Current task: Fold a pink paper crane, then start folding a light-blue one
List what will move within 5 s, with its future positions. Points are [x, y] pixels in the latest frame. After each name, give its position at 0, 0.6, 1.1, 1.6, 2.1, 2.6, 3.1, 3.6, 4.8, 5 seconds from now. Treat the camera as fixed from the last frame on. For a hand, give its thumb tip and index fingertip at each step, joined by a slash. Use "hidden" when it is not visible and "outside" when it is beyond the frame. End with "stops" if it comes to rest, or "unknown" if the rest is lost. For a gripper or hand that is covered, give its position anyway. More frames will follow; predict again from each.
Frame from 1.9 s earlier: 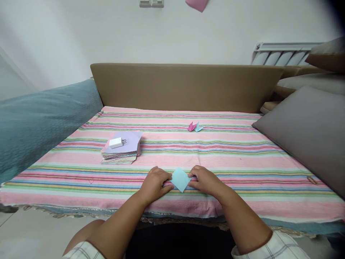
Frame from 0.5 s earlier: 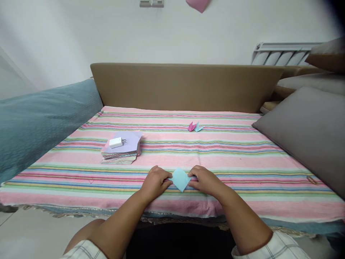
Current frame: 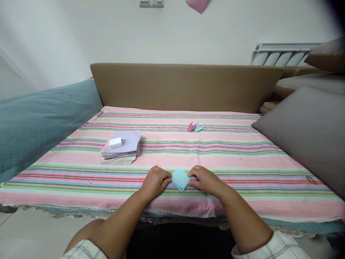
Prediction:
left hand: [172, 180]/[173, 178] [171, 178]/[172, 179] [171, 176]/[171, 178] [171, 174]/[172, 178] [174, 178]/[172, 176] [172, 178]/[176, 174] [174, 174]/[176, 174] [174, 174]/[175, 176] [176, 168]/[175, 173] [176, 168]/[174, 173]
right hand: [189, 184]/[188, 178] [186, 187]/[183, 173] [185, 181]/[183, 175] [185, 178]/[185, 176] [185, 176]/[183, 176] [187, 177]/[182, 173] [183, 174]/[182, 173] [185, 172]/[185, 175] [184, 167]/[187, 175] [184, 167]/[186, 175]

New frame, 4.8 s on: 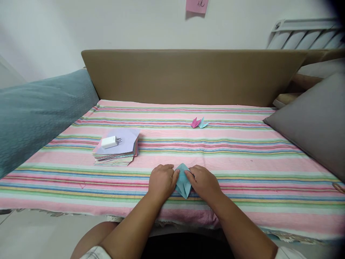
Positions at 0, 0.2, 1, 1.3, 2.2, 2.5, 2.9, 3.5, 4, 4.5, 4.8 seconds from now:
left hand: [178, 170]/[176, 176] [178, 171]/[176, 176] [178, 172]/[176, 178] [179, 173]/[175, 178] [179, 172]/[176, 176] [179, 173]/[175, 177] [180, 173]/[175, 178] [177, 170]/[174, 175] [180, 171]/[177, 170] [177, 168]/[175, 171] [169, 175]/[175, 165]
right hand: [186, 170]/[189, 179] [186, 170]/[189, 179] [196, 171]/[190, 174] [190, 172]/[192, 175] [196, 172]/[192, 172] [195, 172]/[192, 174] [189, 171]/[192, 174] [190, 171]/[191, 171] stops

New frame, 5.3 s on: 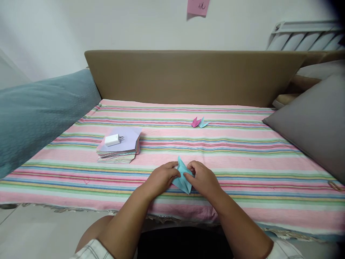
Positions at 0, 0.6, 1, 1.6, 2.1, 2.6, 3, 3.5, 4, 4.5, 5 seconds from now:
left hand: [176, 176]/[183, 179] [177, 177]/[184, 176] [178, 178]/[185, 176] [180, 178]/[186, 175] [181, 178]/[184, 176] [181, 179]/[184, 175] [182, 179]/[186, 174] [184, 185]/[186, 173] stops
right hand: [187, 174]/[189, 172] [185, 182]/[188, 172] [188, 188]/[187, 173] [189, 189]/[186, 173] [187, 184]/[186, 174] [189, 187]/[186, 175] [189, 183]/[187, 174] [188, 186]/[186, 174] [188, 189]/[186, 175] [189, 190]/[186, 176] [189, 193]/[185, 175]

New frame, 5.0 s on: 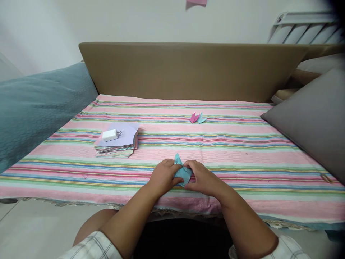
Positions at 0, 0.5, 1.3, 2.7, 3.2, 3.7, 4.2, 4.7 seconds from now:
left hand: [182, 181]/[182, 170] [181, 181]/[182, 169] [182, 181]/[183, 168] [176, 173]/[175, 155] stops
right hand: [186, 186]/[183, 169] [185, 182]/[183, 170] [185, 183]/[183, 170] [185, 185]/[177, 163] [185, 185]/[177, 160] [185, 185]/[176, 165] [185, 186]/[176, 160] [182, 184]/[178, 169]

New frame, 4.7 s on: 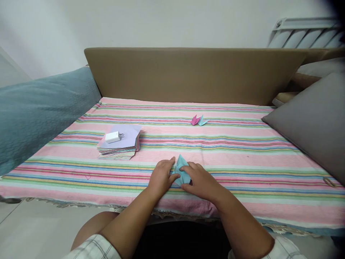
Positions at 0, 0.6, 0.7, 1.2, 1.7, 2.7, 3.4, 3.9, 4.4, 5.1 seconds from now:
left hand: [177, 175]/[177, 158] [175, 174]/[176, 157] [176, 175]/[176, 158] [176, 178]/[176, 167] [179, 178]/[177, 173] [180, 176]/[180, 173] [175, 174]/[179, 162] [176, 170]/[179, 172] [179, 170]/[177, 173] [177, 172]/[180, 166]
right hand: [183, 186]/[179, 171] [176, 170]/[175, 172] [177, 169]/[176, 173] [177, 171]/[176, 173] [182, 170]/[178, 169] [186, 172]/[180, 168] [183, 179]/[182, 179] [182, 180]/[182, 180] [183, 179]/[183, 182] [182, 176]/[184, 179]

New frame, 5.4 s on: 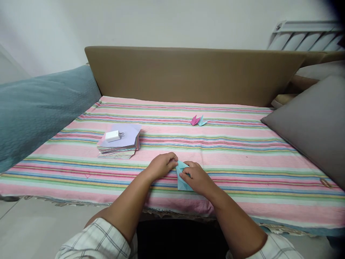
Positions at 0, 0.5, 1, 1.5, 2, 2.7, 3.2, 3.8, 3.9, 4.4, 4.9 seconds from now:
left hand: [176, 164]/[178, 161] [176, 164]/[175, 161] [178, 163]/[176, 154] [177, 163]/[176, 157] [177, 161]/[176, 159] [178, 162]/[176, 158] [177, 162]/[176, 158] [175, 158]/[173, 155] [175, 159]/[173, 155] [173, 163]/[177, 160] [173, 178]/[178, 179]
right hand: [181, 174]/[182, 179] [182, 175]/[183, 170] [181, 176]/[180, 170] stops

